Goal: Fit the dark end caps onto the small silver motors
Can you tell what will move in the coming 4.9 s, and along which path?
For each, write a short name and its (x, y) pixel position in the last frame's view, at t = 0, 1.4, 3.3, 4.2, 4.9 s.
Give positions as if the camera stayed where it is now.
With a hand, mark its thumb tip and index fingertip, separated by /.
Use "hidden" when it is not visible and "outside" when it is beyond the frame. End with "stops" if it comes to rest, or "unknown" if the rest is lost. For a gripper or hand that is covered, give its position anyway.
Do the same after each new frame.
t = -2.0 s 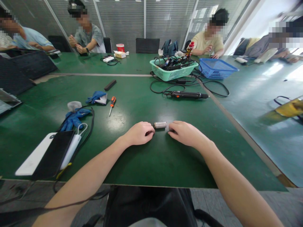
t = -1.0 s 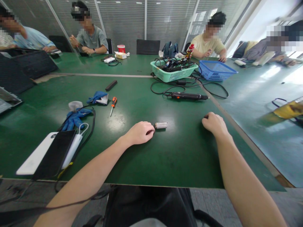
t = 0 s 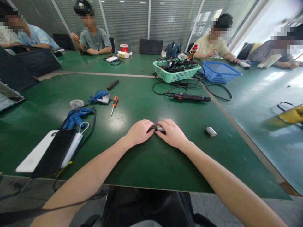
right hand: (157, 132)/(157, 126) (159, 134)/(157, 131) (211, 113)/(214, 112) (158, 134)/(157, 131) (158, 135)/(157, 131)

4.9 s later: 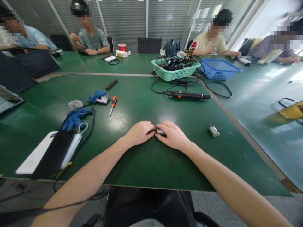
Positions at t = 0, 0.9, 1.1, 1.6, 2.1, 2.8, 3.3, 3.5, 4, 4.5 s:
small silver cylindrical motor: (214, 131) (214, 131) (214, 131) (214, 131) (214, 131) hidden hidden hidden hidden (177, 127)
left hand: (155, 133)/(155, 133) (153, 131)/(153, 131) (153, 130)/(153, 131) (155, 132)/(154, 132) (156, 132)/(154, 132) (155, 131)/(153, 132) (155, 131)/(153, 132) (154, 130)/(153, 132) (153, 130)/(154, 128) (158, 131)/(161, 128)
right hand: (158, 134)/(156, 131) (160, 133)/(157, 129) (160, 133)/(157, 128) (160, 133)/(156, 129) (159, 134)/(156, 130) (187, 117)/(189, 117) (199, 115)/(202, 117) (178, 120)/(178, 119) (168, 123)/(166, 119) (177, 131)/(176, 125)

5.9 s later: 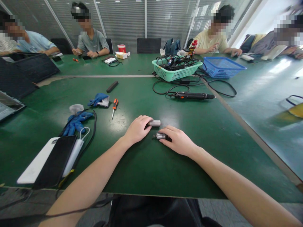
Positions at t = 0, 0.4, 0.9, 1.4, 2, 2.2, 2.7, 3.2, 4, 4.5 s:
left hand: (150, 127)/(153, 123) (152, 129)/(155, 123) (153, 129)/(155, 123) (155, 139)/(155, 137) (157, 139)/(157, 139) stops

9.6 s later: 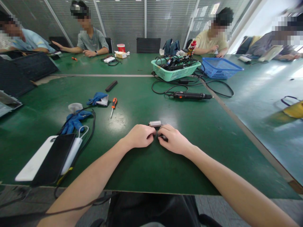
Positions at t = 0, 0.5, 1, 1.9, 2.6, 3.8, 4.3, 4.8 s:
small silver cylindrical motor: (155, 124) (155, 124) (155, 124) (155, 124) (161, 130) (163, 131) stops
small silver cylindrical motor: (163, 136) (167, 137) (195, 119) hidden (213, 132) stops
left hand: (150, 136)/(154, 137) (151, 136)/(154, 137) (151, 136)/(154, 137) (150, 129)/(153, 127) (157, 135)/(158, 128) (158, 135)/(156, 130) (155, 134)/(156, 131) (155, 134)/(156, 132)
right hand: (161, 138)/(159, 139) (164, 139)/(162, 139) (192, 121)/(192, 121) unknown

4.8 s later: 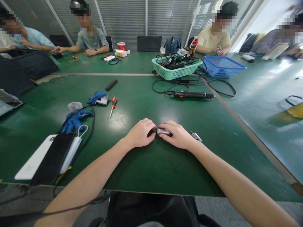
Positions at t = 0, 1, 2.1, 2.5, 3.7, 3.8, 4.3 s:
right hand: (162, 134)/(158, 129) (197, 117)/(197, 118) (160, 133)/(158, 129) (161, 135)/(159, 130) stops

